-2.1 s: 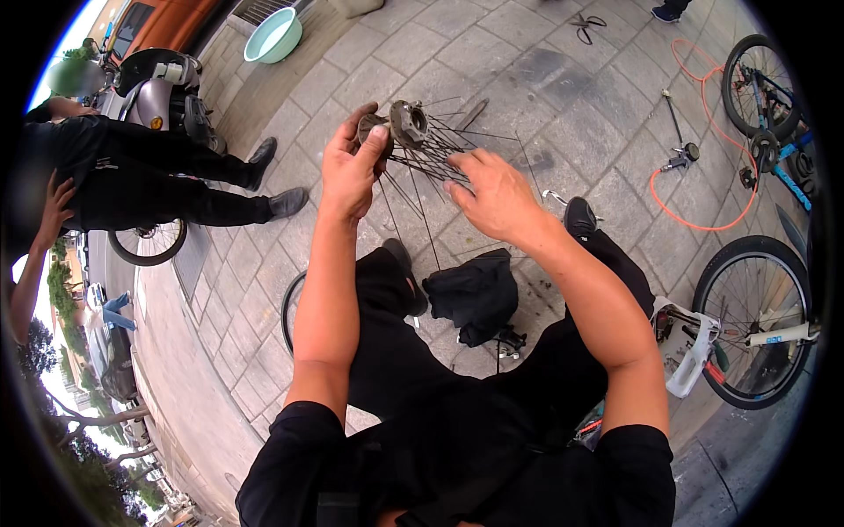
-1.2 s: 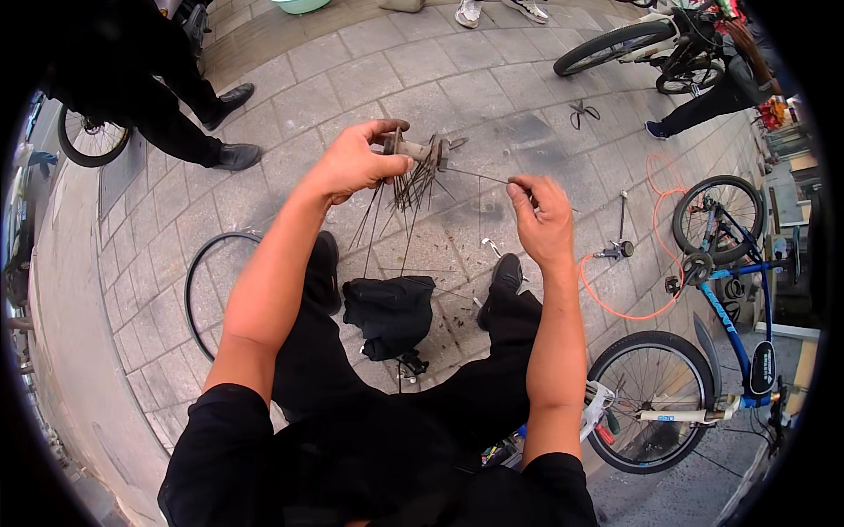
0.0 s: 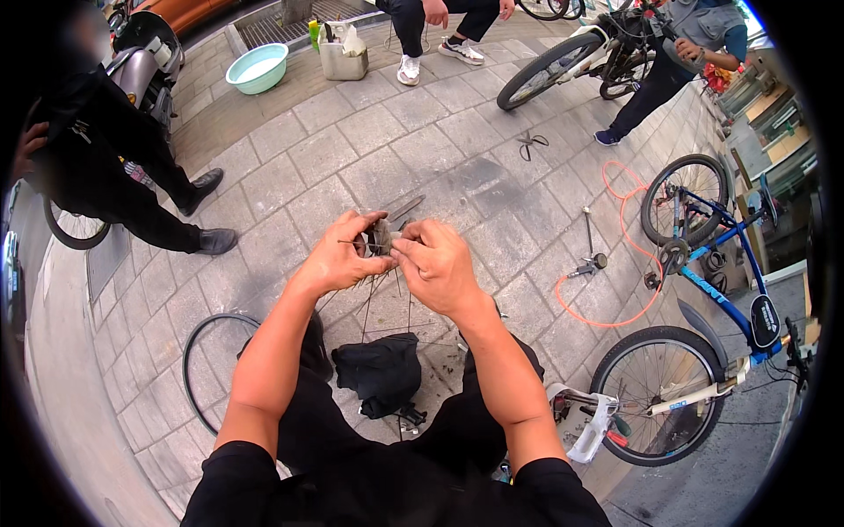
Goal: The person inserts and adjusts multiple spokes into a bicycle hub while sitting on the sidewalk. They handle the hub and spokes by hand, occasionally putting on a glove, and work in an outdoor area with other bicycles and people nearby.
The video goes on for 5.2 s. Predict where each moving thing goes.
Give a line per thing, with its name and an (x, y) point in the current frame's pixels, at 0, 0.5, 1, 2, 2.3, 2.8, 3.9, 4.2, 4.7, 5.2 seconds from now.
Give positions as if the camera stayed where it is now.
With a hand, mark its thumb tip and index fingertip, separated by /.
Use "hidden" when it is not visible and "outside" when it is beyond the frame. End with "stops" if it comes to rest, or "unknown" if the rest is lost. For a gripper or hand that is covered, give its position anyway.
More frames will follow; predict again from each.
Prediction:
metal bicycle hub with spokes: (385, 240) (386, 236) (328, 189) (340, 191) (363, 213) (361, 227) (395, 240) (390, 224) (382, 218) (368, 211)
thin metal spoke: hidden hidden hidden (410, 224) (453, 222) (456, 240) (435, 248) hidden hidden hidden
left hand: (392, 266)/(385, 216) (391, 255)/(380, 219) (311, 193)/(315, 181) (329, 203)/(321, 181) (351, 231)/(347, 191) (348, 230)/(352, 209) (378, 246)/(384, 229) (385, 238)/(376, 218) (388, 245)/(362, 209) (378, 235)/(349, 203)
right hand: (402, 256)/(398, 246) (411, 250)/(414, 234) (422, 261)/(423, 248) (437, 240)/(435, 230) (465, 225)/(462, 219) (462, 243)/(457, 237) (455, 255)/(453, 239) (434, 250)/(437, 235) (400, 240)/(401, 249) (378, 258)/(384, 268)

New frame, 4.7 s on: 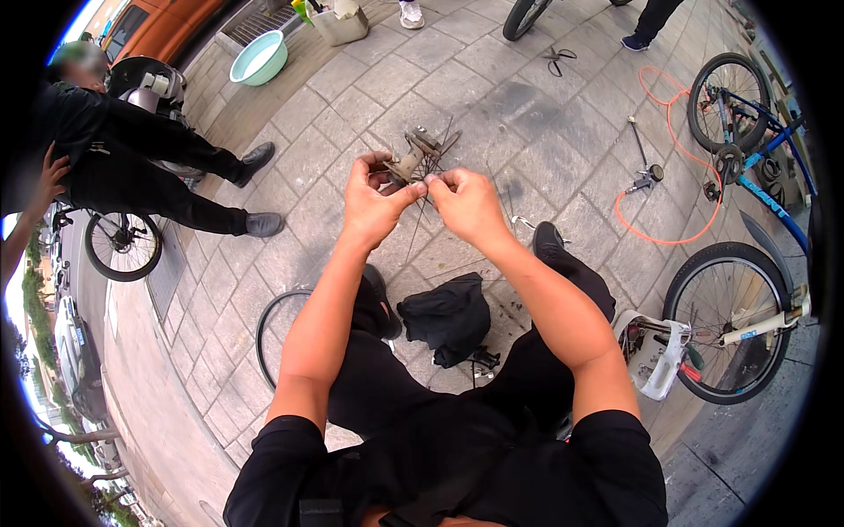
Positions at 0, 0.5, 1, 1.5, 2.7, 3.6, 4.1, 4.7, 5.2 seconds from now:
metal bicycle hub with spokes: (410, 161) (395, 158) (401, 155) (405, 163) (379, 138) (378, 148) (414, 179) (412, 169) (431, 169)
thin metal spoke: hidden hidden hidden hidden hidden (469, 157) (475, 180) (473, 154) (470, 193)
left hand: (423, 187)/(388, 157) (410, 179)/(374, 154) (416, 181)/(376, 156) (420, 190)/(382, 163) (349, 143)/(375, 129) (355, 151)/(358, 133) (395, 179)/(403, 160) (399, 176)/(397, 152) (423, 188)/(410, 156)
right hand: (434, 179)/(439, 189) (415, 202)/(424, 211) (413, 216)/(417, 225) (412, 222)/(421, 231) (442, 181)/(441, 168) (528, 167)/(527, 159) (516, 168)/(515, 162) (509, 140)/(505, 130) (473, 156)/(474, 146)

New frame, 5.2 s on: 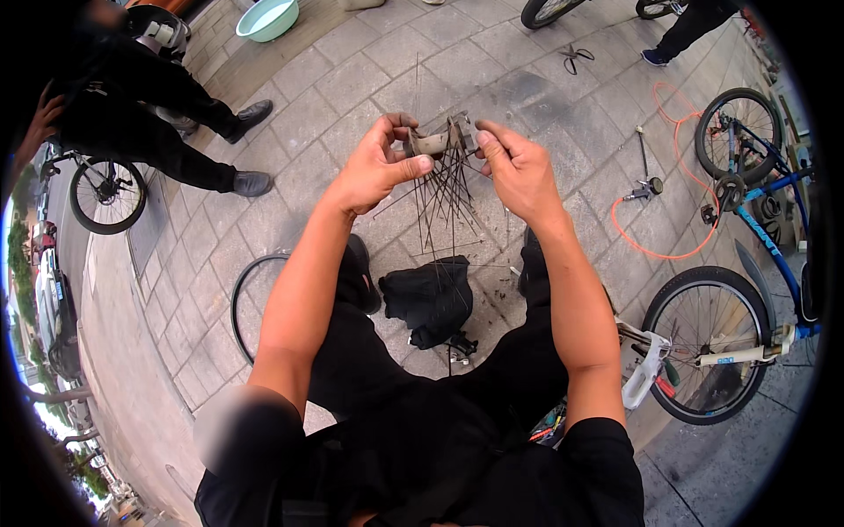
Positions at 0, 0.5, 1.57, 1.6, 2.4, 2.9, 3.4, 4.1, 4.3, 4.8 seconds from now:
metal bicycle hub with spokes: (437, 142) (382, 85) (348, 89) (347, 92) (386, 139) (381, 158) (399, 144) (413, 124) (411, 129) (442, 166)
thin metal spoke: (475, 173) (466, 210) hidden hidden hidden hidden hidden hidden hidden hidden
thin metal spoke: hidden hidden hidden hidden hidden hidden hidden (487, 147) (461, 139) (442, 145)
left hand: (426, 161)/(416, 126) (374, 108)/(366, 93) (304, 107)/(347, 79) (297, 110)/(344, 85) (345, 140)/(381, 104) (348, 159)/(372, 111) (379, 165)/(374, 105) (399, 135)/(394, 99) (401, 139)/(396, 103) (425, 171)/(434, 139)
right hand: (484, 135)/(485, 126) (422, 192)/(428, 186) (468, 243)/(479, 239) (477, 238)/(489, 234) (472, 165)/(466, 171) (506, 178)/(501, 177) (519, 187)/(522, 183) (508, 180)/(500, 182) (485, 176)/(478, 178) (479, 194)/(475, 184)

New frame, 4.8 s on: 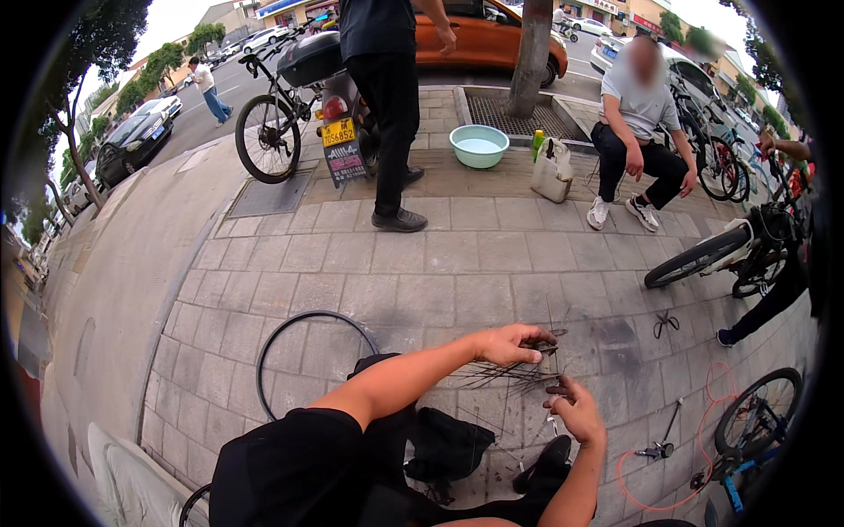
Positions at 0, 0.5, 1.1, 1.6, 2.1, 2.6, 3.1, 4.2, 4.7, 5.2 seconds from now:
metal bicycle hub with spokes: (549, 364) (529, 396) (521, 421) (519, 330) (513, 301) (527, 305) (509, 305) (533, 345) (527, 321) (547, 345)
thin metal spoke: (555, 349) (551, 374) (620, 355) (607, 365) hidden hidden hidden hidden hidden hidden
left hand: (538, 360)/(554, 342) (520, 399)/(544, 381) (512, 423)/(537, 411) (513, 312)/(533, 302) (502, 286)/(525, 280) (515, 289)/(534, 284) (502, 298)/(519, 274) (525, 340)/(541, 319) (520, 313)/(531, 299) (544, 330)/(553, 325)
right hand: (557, 395)/(556, 387) (555, 378)/(547, 382) (634, 343)/(626, 346) (612, 363)/(610, 364) (553, 398)/(557, 400) (529, 362)/(534, 354) (544, 402)/(532, 409) (535, 382)/(532, 396) (558, 396)/(554, 405) (570, 371)/(572, 367)

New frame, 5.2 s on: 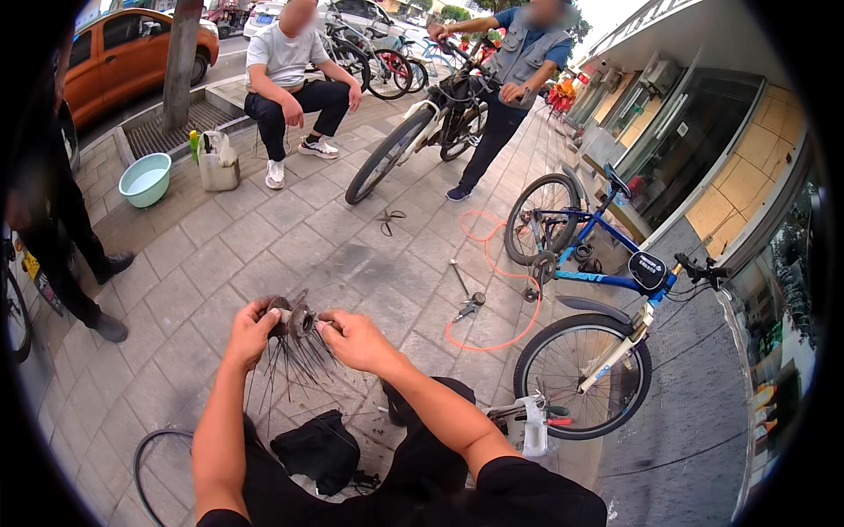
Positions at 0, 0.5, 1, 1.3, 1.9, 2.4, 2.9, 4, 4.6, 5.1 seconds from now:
metal bicycle hub with spokes: (290, 319) (299, 326) (261, 303) (263, 297) (267, 298) (255, 297) (259, 304) (300, 342) (256, 315) (269, 306)
left hand: (277, 311)/(282, 300) (280, 315)/(291, 313) (247, 302)/(264, 298) (250, 300)/(266, 294) (248, 294)/(265, 289) (247, 296)/(260, 289) (254, 299)/(266, 290) (282, 327)/(295, 314) (240, 299)/(251, 285) (249, 292)/(252, 272)
right hand: (322, 325)/(323, 320) (320, 335)/(325, 337) (323, 317)/(325, 318) (302, 322)/(301, 310) (291, 319)/(293, 310) (305, 332)/(305, 325) (282, 297)/(284, 293) (334, 354)/(327, 353) (311, 320)/(308, 315) (308, 323)/(305, 309)

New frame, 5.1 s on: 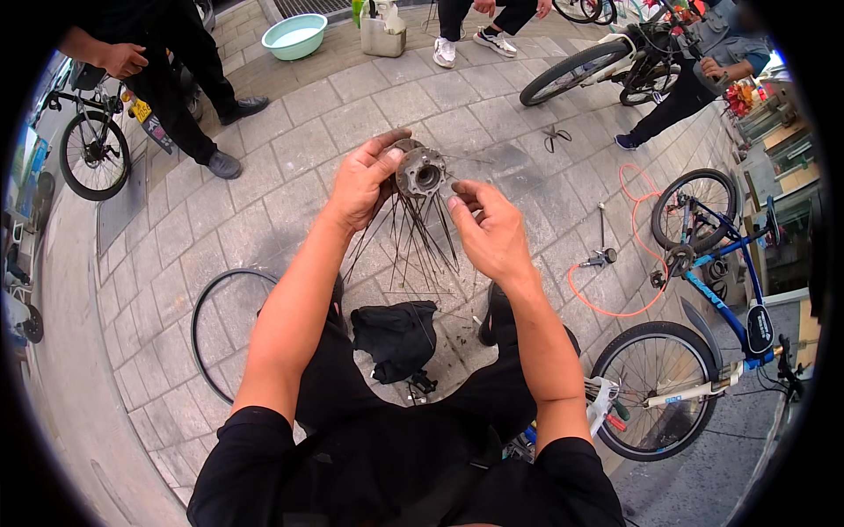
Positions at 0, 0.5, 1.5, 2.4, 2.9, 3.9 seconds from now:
metal bicycle hub with spokes: (417, 170) (416, 158) (428, 183) (417, 172) (420, 170) (418, 160)
left hand: (399, 148)/(408, 130) (408, 157)/(402, 130) (434, 219)/(431, 182) (419, 191)/(420, 166) (425, 187)/(419, 175) (414, 174)/(427, 162)
right hand: (459, 202)/(460, 186) (429, 197)/(435, 186) (467, 181)/(458, 169) (487, 208)/(482, 191) (508, 196)/(508, 184) (446, 200)/(448, 184)

